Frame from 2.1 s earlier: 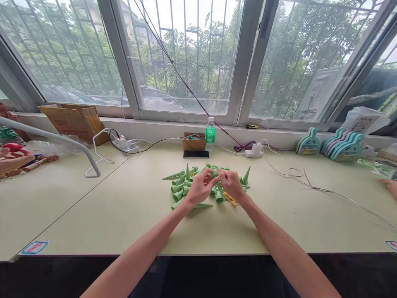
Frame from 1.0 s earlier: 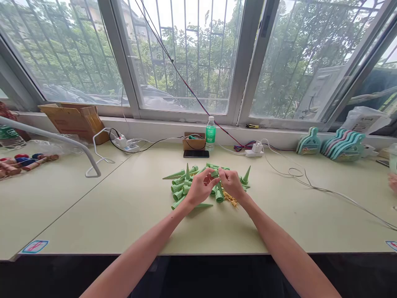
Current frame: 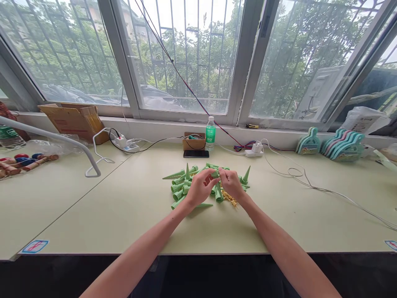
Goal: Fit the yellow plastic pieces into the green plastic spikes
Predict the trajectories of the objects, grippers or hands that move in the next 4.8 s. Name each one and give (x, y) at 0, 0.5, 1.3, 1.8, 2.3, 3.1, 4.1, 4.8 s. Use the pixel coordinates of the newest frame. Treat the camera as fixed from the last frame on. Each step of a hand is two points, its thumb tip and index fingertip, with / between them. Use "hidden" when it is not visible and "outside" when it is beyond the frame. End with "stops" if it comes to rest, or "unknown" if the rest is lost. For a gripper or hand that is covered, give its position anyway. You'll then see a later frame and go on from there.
green plastic spike: (217, 181) (217, 181) (217, 172) (214, 175) (214, 176) (214, 176) (214, 168) (216, 172)
left hand: (219, 178)/(217, 175) (219, 178)/(217, 175) (211, 167)/(210, 187) (215, 170)/(217, 188) (215, 170)/(218, 183) (214, 171)/(215, 180) (219, 176)/(215, 179) (212, 168)/(213, 171)
right hand: (219, 168)/(227, 181) (220, 167)/(227, 181) (223, 167)/(224, 179) (219, 169)/(222, 180) (218, 169)/(220, 179) (218, 170)/(218, 177) (218, 169)/(223, 182) (222, 165)/(224, 178)

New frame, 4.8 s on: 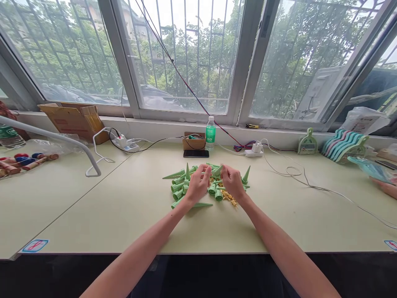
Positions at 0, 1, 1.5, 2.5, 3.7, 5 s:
left hand: (212, 168)/(213, 171) (217, 174)/(212, 174) (219, 178)/(217, 175) (219, 175)/(216, 169) (216, 172)/(214, 179) (215, 173)/(217, 175)

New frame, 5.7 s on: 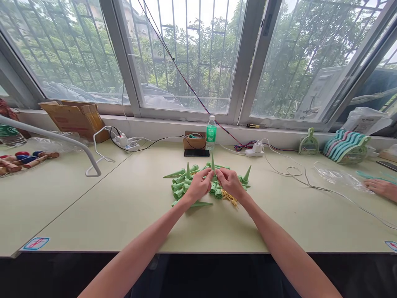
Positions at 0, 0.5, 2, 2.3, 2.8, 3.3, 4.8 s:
right hand: (216, 170)/(222, 181) (213, 173)/(222, 179) (210, 177)/(222, 182) (209, 178)/(221, 183) (208, 178)/(221, 184) (208, 179)/(220, 184) (214, 172)/(220, 179)

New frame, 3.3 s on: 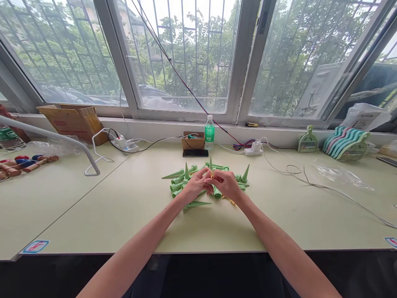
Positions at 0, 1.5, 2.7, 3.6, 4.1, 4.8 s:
green plastic spike: (211, 165) (210, 162) hidden hidden hidden (208, 185)
left hand: (213, 171)/(212, 179) (213, 168)/(212, 173) (218, 196)/(222, 182) (206, 174)/(202, 167) (210, 177)/(206, 171) (209, 188)/(213, 183)
right hand: (206, 179)/(219, 184) (212, 172)/(219, 178) (219, 167)/(224, 178) (211, 179)/(210, 179) (215, 176)/(211, 182) (214, 176)/(213, 184)

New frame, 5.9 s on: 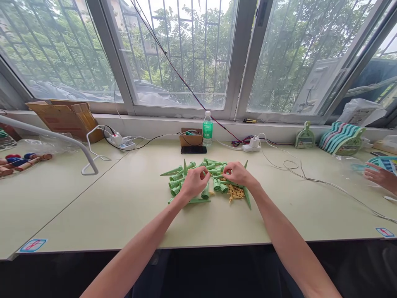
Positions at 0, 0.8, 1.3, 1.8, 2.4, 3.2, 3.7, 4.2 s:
small yellow plastic piece: hidden hidden hidden (222, 177) (221, 172) (211, 169) stops
right hand: (223, 174)/(224, 177) (222, 179)/(226, 182) (224, 179)/(226, 182) (224, 178)/(226, 182) (220, 171)/(222, 175) (211, 169)/(210, 171) (213, 168)/(210, 171) (213, 167)/(210, 168)

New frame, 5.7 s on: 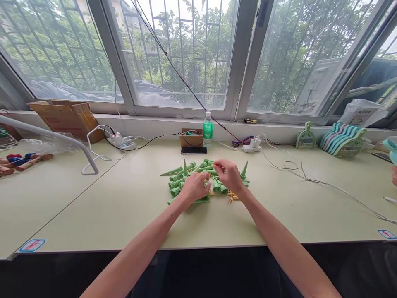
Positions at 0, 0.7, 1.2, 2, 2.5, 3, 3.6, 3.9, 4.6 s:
green plastic spike: (206, 186) (206, 186) (201, 174) (198, 165) (199, 164) stops
left hand: (210, 183)/(210, 183) (209, 185)/(210, 183) (207, 172)/(206, 166) (202, 165)/(201, 161) (202, 165)/(201, 160) (205, 164)/(202, 159) (213, 167)/(211, 170) stops
right hand: (215, 165)/(213, 167) (215, 166)/(213, 168) (215, 166)/(212, 168) (213, 170)/(212, 172) (210, 172)/(208, 174) (209, 172)/(207, 172) (211, 169)/(209, 170) stops

